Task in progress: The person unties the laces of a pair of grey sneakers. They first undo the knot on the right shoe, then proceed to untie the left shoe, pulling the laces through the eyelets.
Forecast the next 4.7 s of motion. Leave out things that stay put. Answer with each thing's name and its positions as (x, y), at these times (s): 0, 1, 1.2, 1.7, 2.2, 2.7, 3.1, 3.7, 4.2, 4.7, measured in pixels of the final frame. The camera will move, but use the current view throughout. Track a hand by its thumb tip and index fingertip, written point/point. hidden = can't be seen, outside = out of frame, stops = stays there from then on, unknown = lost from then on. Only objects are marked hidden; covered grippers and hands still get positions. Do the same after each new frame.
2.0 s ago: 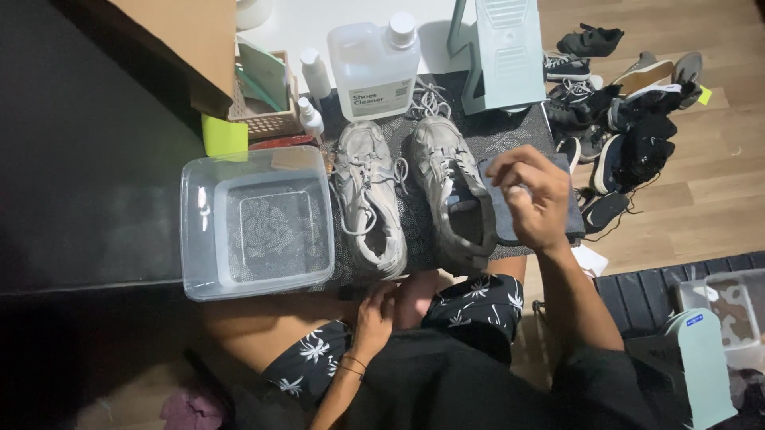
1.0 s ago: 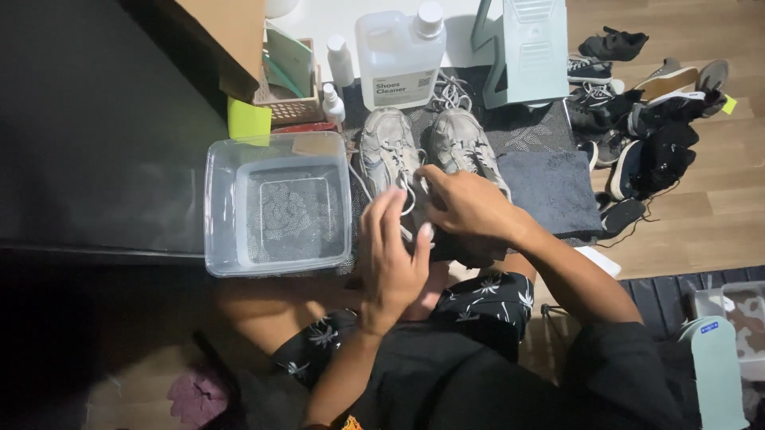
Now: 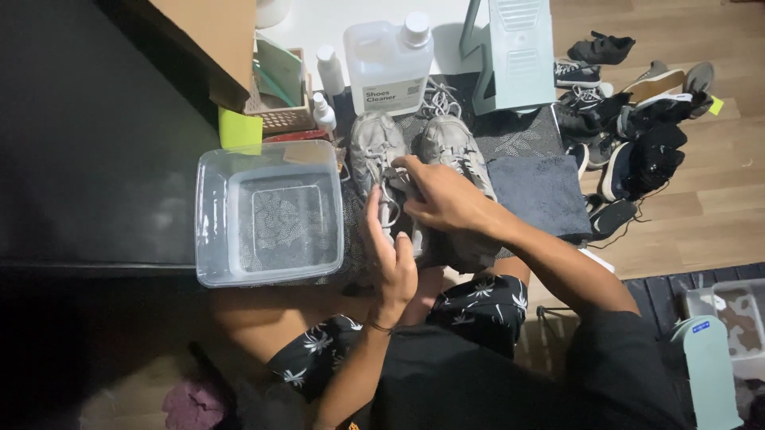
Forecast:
grey sneaker: (382, 182) (414, 171) (413, 172) (402, 191) (398, 202) (393, 208) (397, 211) (400, 202) (393, 194) (392, 192)
grey shoelace: (384, 177) (419, 177) (407, 181) (407, 181) (407, 181) (407, 181) (407, 181) (395, 199) stops
left hand: (403, 234)/(380, 189) (382, 228)/(378, 193) (387, 224)/(397, 196) (393, 232)/(395, 200) (406, 230)/(390, 198) (208, 353)/(195, 345) (118, 308)/(111, 259) (391, 189)/(399, 181) (394, 196)/(392, 191) (389, 192)/(394, 189)
right hand: (411, 204)/(396, 165) (449, 229)/(454, 192) (445, 232)/(437, 194) (429, 236)/(427, 204) (422, 230)/(425, 202) (414, 225)/(426, 199) (415, 220)/(425, 193) (421, 230)/(424, 198) (425, 228)/(421, 189) (420, 223)/(416, 190)

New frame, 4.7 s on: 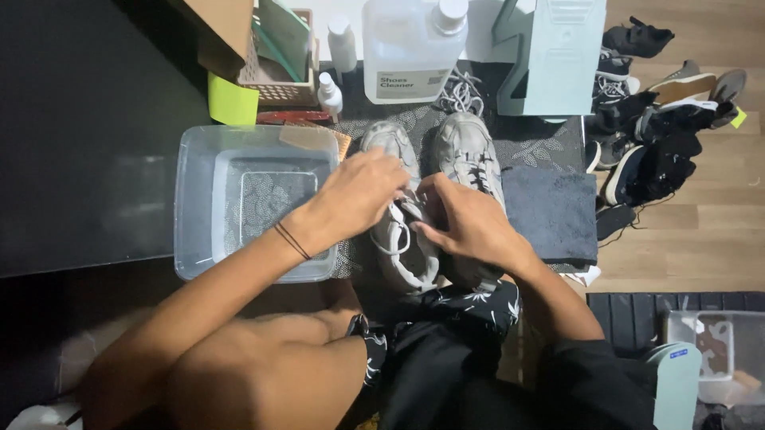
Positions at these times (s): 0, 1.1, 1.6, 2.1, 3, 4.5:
grey shoelace: (396, 205) (394, 218) (381, 184) (394, 201) (396, 194) (386, 200)
left hand: (392, 189)/(398, 186) (384, 188)/(430, 154) (330, 118)/(342, 94) (386, 188)/(393, 187) (388, 212)/(382, 189) (382, 206)/(371, 204)
right hand: (423, 226)/(423, 189) (422, 228)/(423, 192) (413, 234)/(420, 174) (421, 231)/(417, 177) (426, 235)/(417, 204) (402, 207)/(404, 197)

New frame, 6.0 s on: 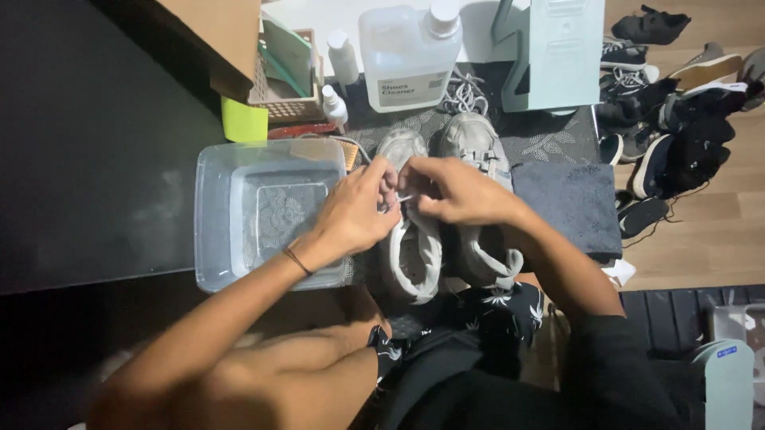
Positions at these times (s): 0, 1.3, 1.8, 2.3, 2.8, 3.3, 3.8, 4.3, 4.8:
grey shoelace: (400, 197) (422, 185) (407, 190) (407, 185) (405, 186) (416, 193) (406, 188) (403, 197) (400, 193)
left hand: (392, 207)/(391, 185) (394, 206)/(397, 181) (396, 205)/(395, 178) (394, 206)/(394, 178) (395, 209)/(399, 181) (392, 203)/(401, 196) (392, 203)/(392, 193) stops
right hand: (419, 202)/(411, 192) (435, 156)/(437, 149) (421, 192)/(422, 188) (422, 181)/(414, 168) (416, 198)/(421, 195) (431, 167)/(430, 156) (431, 202)/(420, 194) (409, 198)/(408, 194) (416, 194)/(407, 178)

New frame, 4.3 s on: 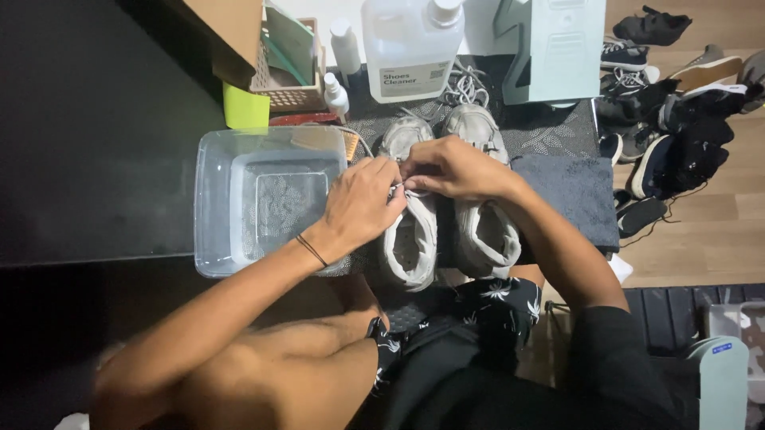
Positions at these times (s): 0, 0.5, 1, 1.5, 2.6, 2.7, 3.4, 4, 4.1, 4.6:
grey shoelace: (403, 184) (400, 181) (400, 183) (408, 175) (402, 181) (402, 181) (403, 181) (430, 175) (430, 173) (404, 176)
right hand: (408, 185)/(408, 181) (416, 182)/(407, 166) (412, 185)/(413, 183) (414, 180)/(413, 180) (408, 182)/(412, 180) (411, 177)/(412, 173) (408, 184)/(411, 180) (469, 109)/(472, 97) (458, 114)/(471, 75) (422, 195)/(413, 195)

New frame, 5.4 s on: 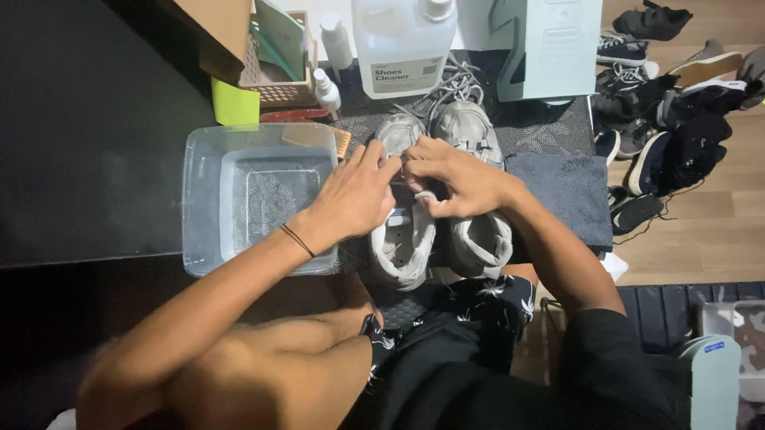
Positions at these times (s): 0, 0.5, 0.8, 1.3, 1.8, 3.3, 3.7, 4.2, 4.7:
grey shoelace: (399, 182) (399, 175) (393, 178) (384, 167) (399, 173) (371, 169) (402, 171) (375, 186) (400, 172)
left hand: (385, 187)/(392, 170) (388, 168)/(387, 157) (394, 188)/(409, 158) (360, 149)/(362, 136) (395, 180)/(394, 177) (326, 129)/(332, 96) (391, 179)/(397, 174) (316, 132)/(317, 104) (397, 196)/(399, 136)

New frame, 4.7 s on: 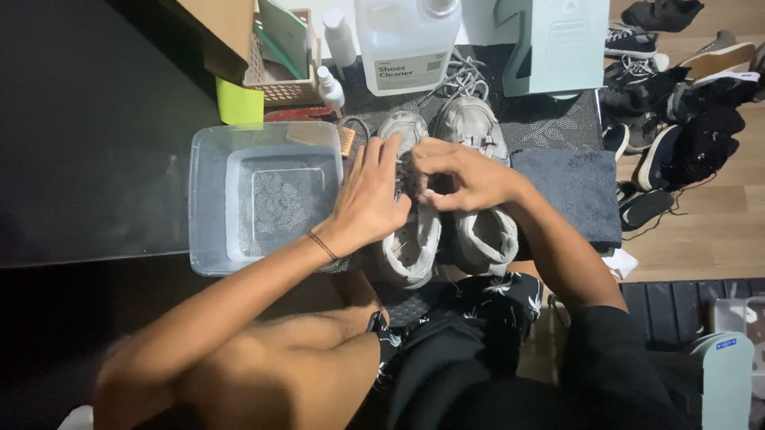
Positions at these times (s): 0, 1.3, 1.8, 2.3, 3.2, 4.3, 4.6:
grey shoelace: (400, 170) (396, 168) (400, 164) (413, 163) (398, 170) (425, 142) (403, 160)
left hand: (397, 194)/(399, 133) (388, 179)/(386, 175) stops
right hand: (420, 199)/(425, 193) (409, 177)/(415, 173) (412, 174)/(411, 157) (438, 142)/(444, 129) (413, 171)/(412, 151) (458, 113)/(461, 114) (411, 159)/(395, 138)

